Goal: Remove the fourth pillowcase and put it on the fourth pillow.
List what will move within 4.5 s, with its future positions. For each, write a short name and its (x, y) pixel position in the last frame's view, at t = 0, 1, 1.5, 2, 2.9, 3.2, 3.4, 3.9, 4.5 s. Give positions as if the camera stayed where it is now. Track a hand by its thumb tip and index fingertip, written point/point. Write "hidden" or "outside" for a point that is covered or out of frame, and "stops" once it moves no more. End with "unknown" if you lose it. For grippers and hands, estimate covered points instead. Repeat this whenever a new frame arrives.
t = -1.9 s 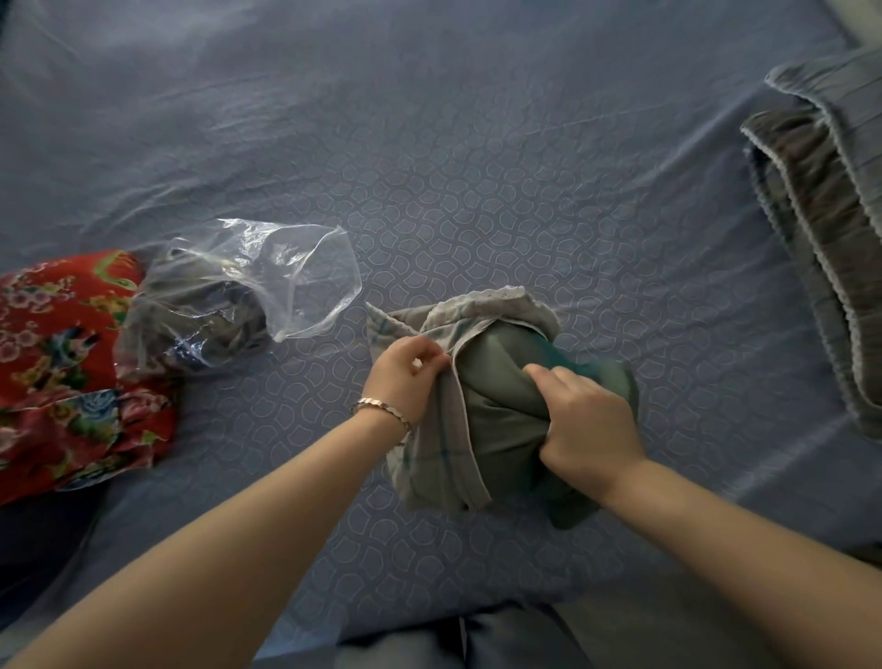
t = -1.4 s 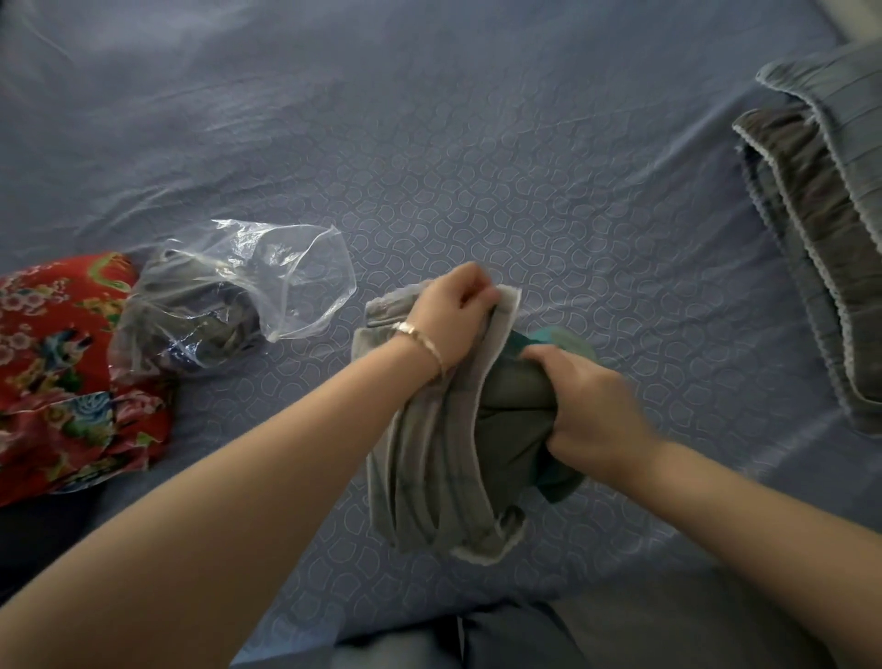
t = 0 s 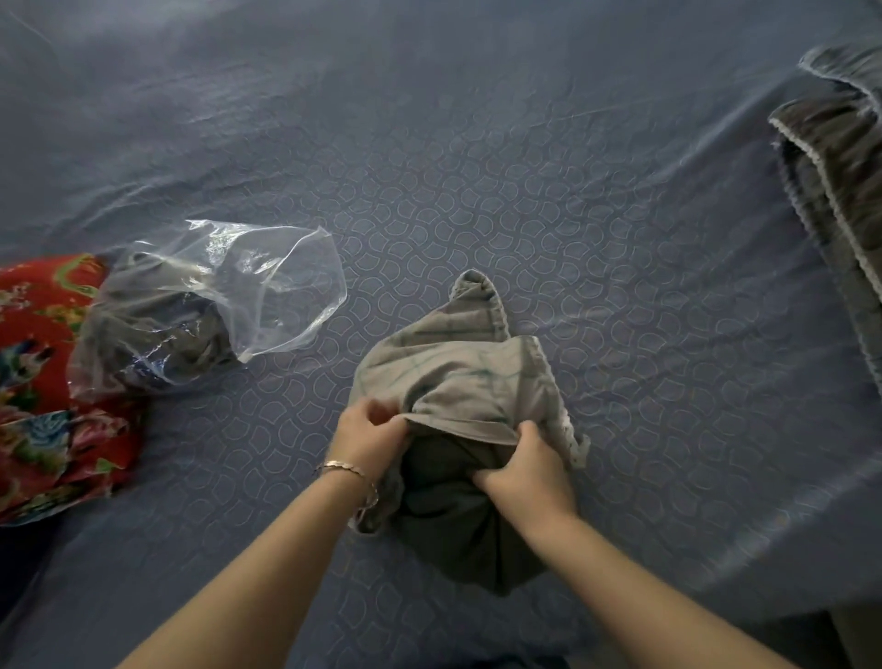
gray plaid pillowcase: (458, 379) (488, 424) (493, 440) (494, 462) (477, 541) (475, 530) (466, 505) (453, 463) (443, 474)
green and teal pillow: (462, 503) (492, 543) (502, 557) (494, 590) hidden hidden hidden hidden hidden
left hand: (400, 414)/(401, 418) (448, 399)/(422, 381) (480, 437)/(476, 438) (411, 404)/(407, 425) (470, 448)/(457, 450) (442, 443)/(449, 428) (401, 410)/(394, 389) (337, 389)/(321, 381) (365, 366)/(357, 356)
right hand: (470, 463)/(504, 440) (593, 481)/(614, 499) (512, 374)/(520, 361) (568, 386)/(567, 402) (521, 458)/(532, 450) (541, 439)/(537, 485) (526, 415)/(555, 433) (603, 424)/(596, 468) (537, 475)/(553, 507)

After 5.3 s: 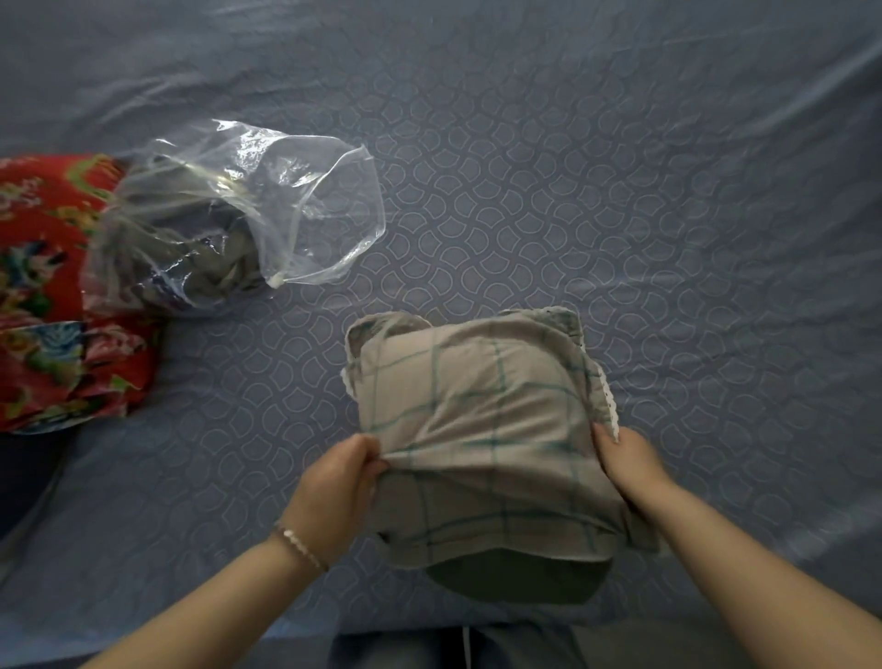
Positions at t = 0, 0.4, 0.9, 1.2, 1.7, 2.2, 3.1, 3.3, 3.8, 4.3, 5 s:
gray plaid pillowcase: (485, 439) (467, 447) (614, 350) (517, 304) (490, 322) (524, 393) (532, 396) (534, 394) (544, 379) (542, 375) (555, 443)
green and teal pillow: (513, 572) (507, 602) outside (643, 412) (563, 487) (608, 565) (631, 547) (637, 549) (632, 568) (631, 590) hidden
left hand: (385, 460)/(381, 460) (456, 441)/(392, 423) (529, 332)/(528, 343) (425, 311)/(430, 309) (512, 396)/(497, 400) (488, 365)/(466, 344) (479, 281)/(475, 277) (467, 274)/(463, 272) (574, 404)/(538, 388) (581, 491)/(581, 483) (613, 398)/(573, 382)
right hand: (595, 420)/(587, 439) (508, 526)/(522, 454) (610, 397)/(618, 360) (485, 441)/(470, 427) (609, 448)/(613, 420) (564, 352)/(571, 320) (599, 362)/(613, 350) (609, 366)/(631, 387) (653, 420)/(674, 412) (676, 508)/(670, 477) (633, 546)/(645, 513)

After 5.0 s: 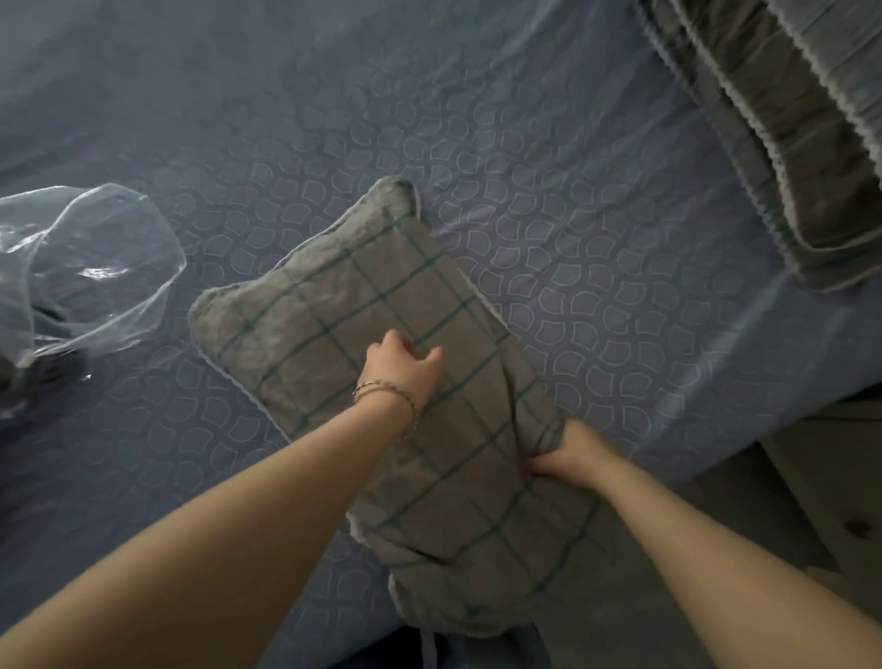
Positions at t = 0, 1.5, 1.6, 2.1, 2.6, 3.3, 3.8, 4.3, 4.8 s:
gray plaid pillowcase: (413, 407) (341, 270) (338, 271) (363, 305) (350, 312) (330, 291) (291, 296) (318, 314) (333, 318)
green and teal pillow: hidden (267, 379) (267, 379) (267, 379) (290, 417) (295, 367) (276, 409) (347, 427) (347, 427)
left hand: (439, 342)/(408, 341) (350, 315)/(348, 316) (360, 311)/(358, 319) (306, 430)/(316, 411) (355, 387)/(361, 395) (332, 478)/(339, 465) (332, 564)/(369, 547) (221, 536)/(228, 539) (263, 521)/(281, 521)
right hand: (515, 473)/(533, 436) (412, 321)/(425, 289) (414, 308)/(431, 288) (515, 394)/(501, 384) (347, 483)/(442, 405) (354, 357)/(404, 321) (278, 393)/(327, 337) (315, 515)/(314, 505) (405, 489)/(439, 474)

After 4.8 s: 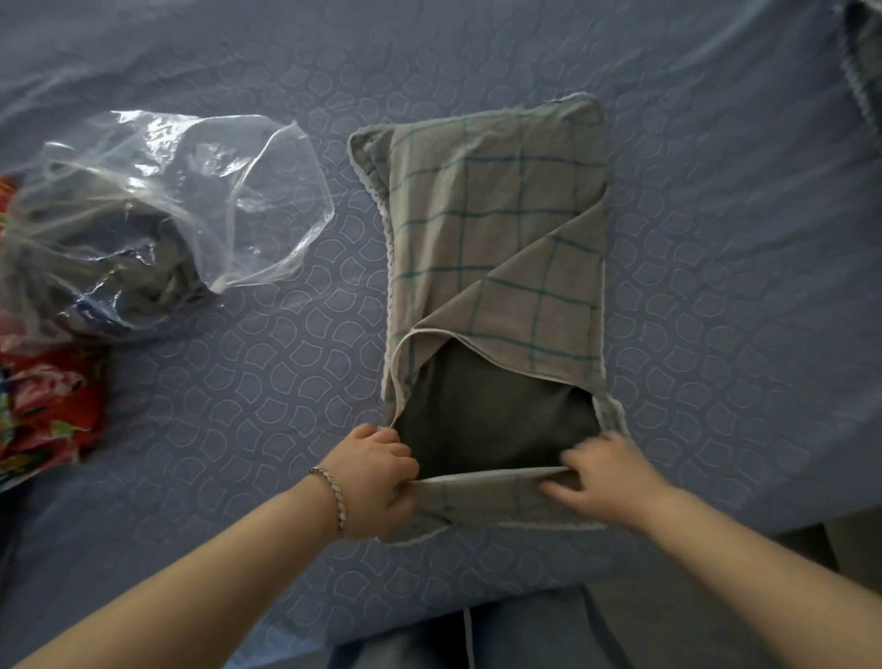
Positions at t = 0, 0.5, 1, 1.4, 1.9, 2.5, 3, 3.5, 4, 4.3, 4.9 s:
gray plaid pillowcase: (499, 303) (517, 314) (542, 307) (518, 320) (508, 310) (497, 315) (503, 309) (506, 329) outside hidden hidden
green and teal pillow: (489, 414) (525, 414) (559, 385) (484, 381) (484, 381) hidden hidden hidden hidden hidden hidden
left hand: (428, 489)/(421, 489) (576, 443)/(571, 415) (575, 426)/(529, 434) (412, 411)/(374, 388) (406, 411)/(413, 408) (355, 409)/(357, 411) (550, 413)/(556, 404) (450, 412)/(425, 421) outside unknown
right hand: (536, 484)/(569, 478) (668, 507)/(672, 481) (644, 395)/(702, 418) (591, 396)/(593, 375) (411, 412)/(416, 393) (582, 390)/(586, 394) (628, 383)/(626, 381) (554, 420)/(561, 436) outside unknown

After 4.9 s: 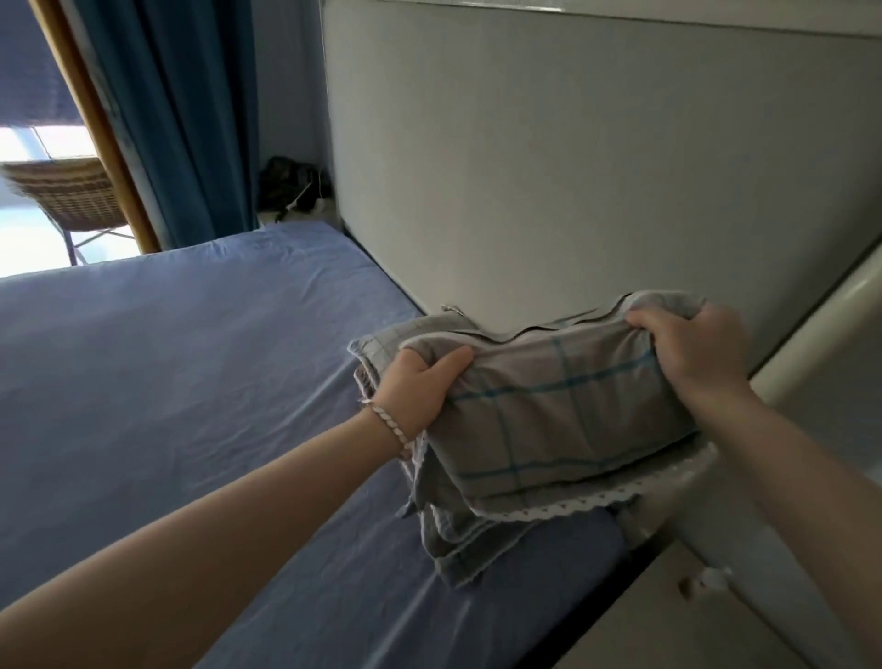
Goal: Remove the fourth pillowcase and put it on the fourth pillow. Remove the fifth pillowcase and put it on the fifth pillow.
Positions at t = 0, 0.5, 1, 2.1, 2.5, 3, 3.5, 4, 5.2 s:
gray plaid pillowcase: (558, 421) (500, 357) (465, 388) (463, 382) (454, 359) (458, 388) (469, 391) stops
left hand: (468, 344)/(480, 352) (441, 285)/(442, 301) (442, 364)/(422, 401) (430, 339)/(385, 360) (409, 328)/(377, 337) (451, 348)/(432, 332) (484, 404)/(442, 388) (438, 469)/(426, 479) outside
right hand: (633, 300)/(635, 317) (529, 264)/(537, 273) (489, 363)/(507, 379) (476, 348)/(504, 347) (477, 329)/(489, 319) (461, 347)/(466, 339) (518, 401)/(529, 394) (465, 407)/(463, 405) outside

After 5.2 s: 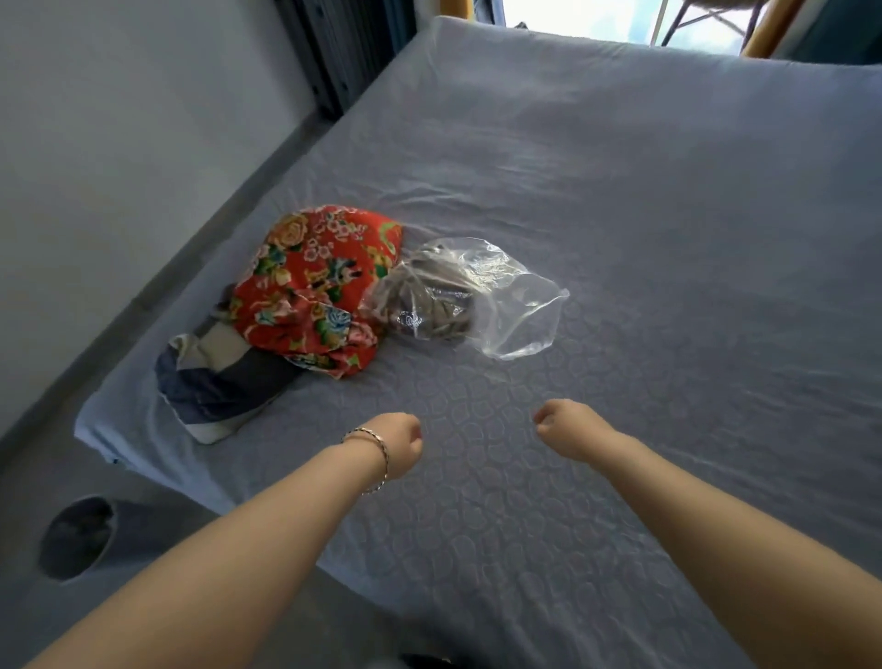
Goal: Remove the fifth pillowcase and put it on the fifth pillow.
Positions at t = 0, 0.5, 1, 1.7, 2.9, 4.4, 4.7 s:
clear plastic bag: (469, 297) (483, 315) (483, 393) (429, 479) (454, 345) (489, 289) hidden
brown pillowcase with white lining: (425, 301) (390, 268) (308, 263) (228, 401) (385, 322) (369, 340) (391, 317)
left hand: (418, 436)/(416, 438) (358, 345)/(365, 351) (357, 300)/(356, 313) (343, 341)/(330, 371) (375, 237)/(392, 222) (430, 314)/(446, 295) (363, 265)/(390, 244)
right hand: (541, 424)/(536, 425) (480, 311)/(487, 310) (309, 312)/(303, 306) (334, 332)/(344, 331) (475, 357)/(490, 355) (433, 330)/(474, 281) (482, 260)/(464, 268)

